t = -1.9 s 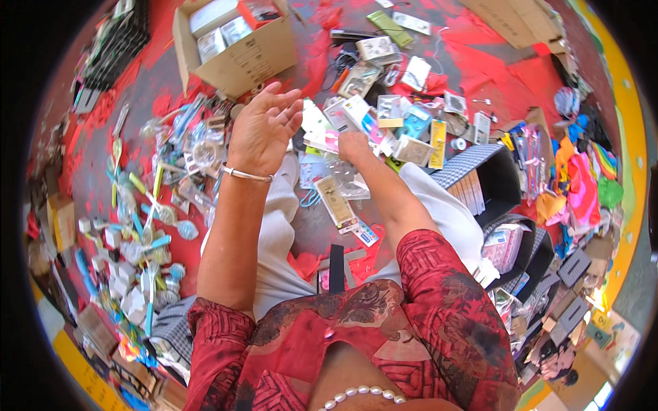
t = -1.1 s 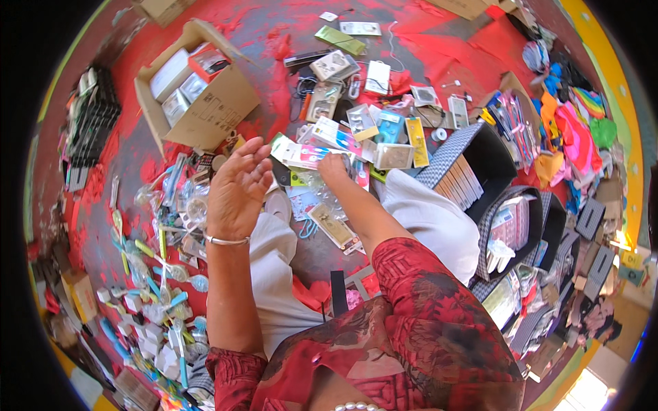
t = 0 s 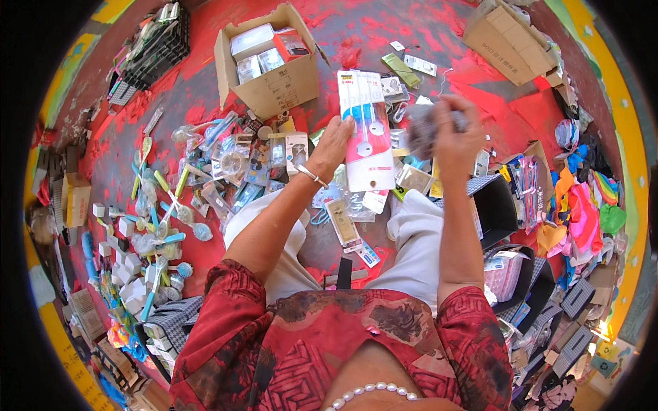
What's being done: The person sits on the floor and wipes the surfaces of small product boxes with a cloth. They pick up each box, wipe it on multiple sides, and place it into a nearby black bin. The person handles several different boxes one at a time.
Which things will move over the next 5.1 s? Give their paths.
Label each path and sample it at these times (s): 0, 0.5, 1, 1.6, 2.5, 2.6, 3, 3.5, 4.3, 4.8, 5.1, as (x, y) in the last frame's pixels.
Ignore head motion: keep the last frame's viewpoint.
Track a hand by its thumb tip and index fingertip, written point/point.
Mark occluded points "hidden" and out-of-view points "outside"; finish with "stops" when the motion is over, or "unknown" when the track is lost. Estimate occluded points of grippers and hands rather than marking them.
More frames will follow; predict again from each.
pink and white earphone box: (366, 130) (385, 158) (348, 119) (373, 148) (308, 92) (324, 99) (370, 154) (361, 165) (353, 137) (347, 125) (344, 124)
gray wiping cloth: (427, 128) (451, 118) (368, 162) (431, 150) (381, 167) (404, 146) (429, 105) (383, 109) (436, 120) (436, 145) (389, 183)
left hand: (352, 120)/(358, 122) (371, 144)/(382, 150) (338, 120)/(358, 125) (365, 136)/(363, 121) (286, 85)/(310, 78) (304, 87)/(326, 84) (367, 126)/(386, 130) (358, 125)/(389, 138) (328, 102)/(371, 110) (321, 93)/(362, 93) (319, 96)/(341, 92)
right hand: (438, 105)/(443, 98) (470, 95)/(472, 92) (357, 152)/(365, 145) (423, 112)/(420, 117) (371, 141)/(371, 135) (411, 113)/(410, 114) (440, 86)/(446, 88) (387, 96)/(394, 95) (446, 97)/(449, 99) (439, 108)/(437, 119) (361, 150)/(371, 140)

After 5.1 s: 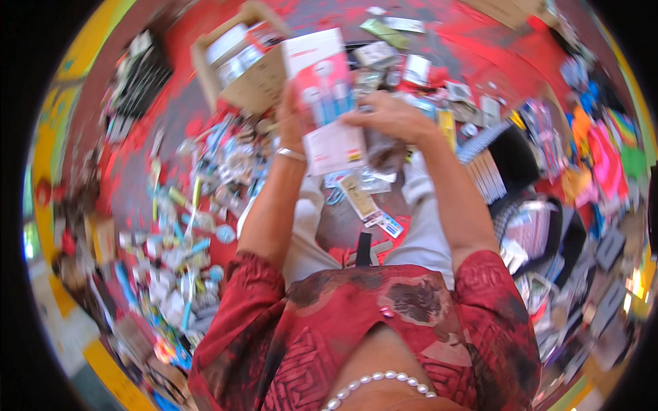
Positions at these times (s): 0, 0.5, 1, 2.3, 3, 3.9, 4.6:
pink and white earphone box: (324, 101) (506, 80) (507, 154) hidden hidden hidden hidden
gray wiping cloth: (385, 150) (500, 136) hidden (468, 132) (428, 124) (383, 140) (311, 77)
beige windowed headphone box: (397, 106) (397, 106) (397, 106) (397, 106) (405, 101) (319, 100) (346, 125)
left hand: (289, 81)/(314, 70) (314, 89)/(338, 87) (329, 126)/(337, 127) (334, 127)/(339, 122) (345, 133)/(352, 134) (278, 92)/(321, 77) (301, 82)/(354, 81)
right hand: (344, 123)/(358, 110) (500, 107)/(504, 104) (517, 172)/(515, 174) (459, 107)/(463, 118) (420, 112)/(423, 111) (355, 114)/(353, 119) (318, 64)/(311, 60)

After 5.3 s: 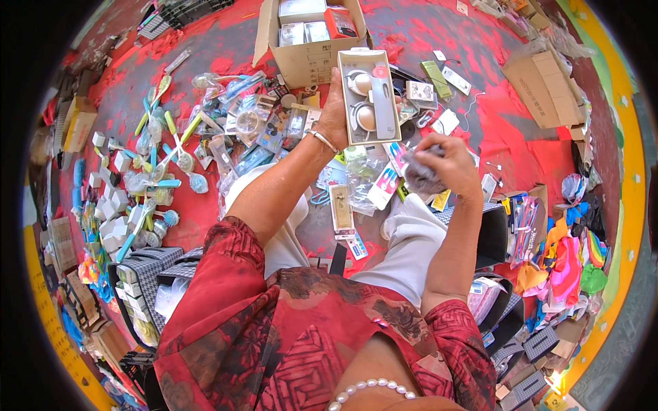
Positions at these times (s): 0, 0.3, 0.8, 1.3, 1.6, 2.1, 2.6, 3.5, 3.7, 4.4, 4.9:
gray wiping cloth: (425, 172) (398, 176) (385, 165) (423, 112) (435, 111) (434, 154) (477, 134) (449, 145) (466, 152) (458, 134) (382, 162)
beige windowed headphone box: (369, 97) (384, 99) (379, 94) (418, 137) (416, 144) (398, 119) (462, 162) (444, 154) (446, 140) (421, 115) (401, 98)
left hand: (331, 67)/(388, 79) (341, 65)/(401, 77) (367, 77)/(389, 89) (388, 108)/(417, 132) (401, 110)/(415, 133) (380, 91)/(398, 108) (401, 178)/(416, 139) (383, 177)/(404, 127) (388, 165)/(404, 112) (362, 104)/(403, 96) (371, 88)/(386, 87)
right hand: (417, 151)/(419, 149) (393, 142)/(386, 141) (369, 147)/(390, 137) (432, 101)/(438, 96) (447, 100)/(452, 98) (436, 138)/(438, 131) (492, 122)/(495, 122) (443, 138)/(445, 132) (466, 135)/(470, 133) (475, 115)/(474, 116) (382, 162)/(385, 154)

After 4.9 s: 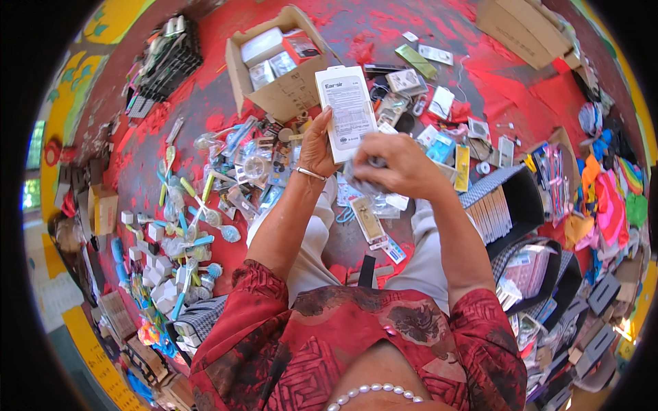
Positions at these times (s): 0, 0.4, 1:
gray wiping cloth: (364, 175) (369, 140) (380, 131)
beige windowed headphone box: (347, 112) (361, 130) (360, 140)
left hand: (331, 107)/(352, 97) (342, 122)/(369, 115) (349, 126)/(367, 123)
right hand: (362, 175)/(365, 166) (379, 127)/(384, 124) (370, 123)/(372, 119)

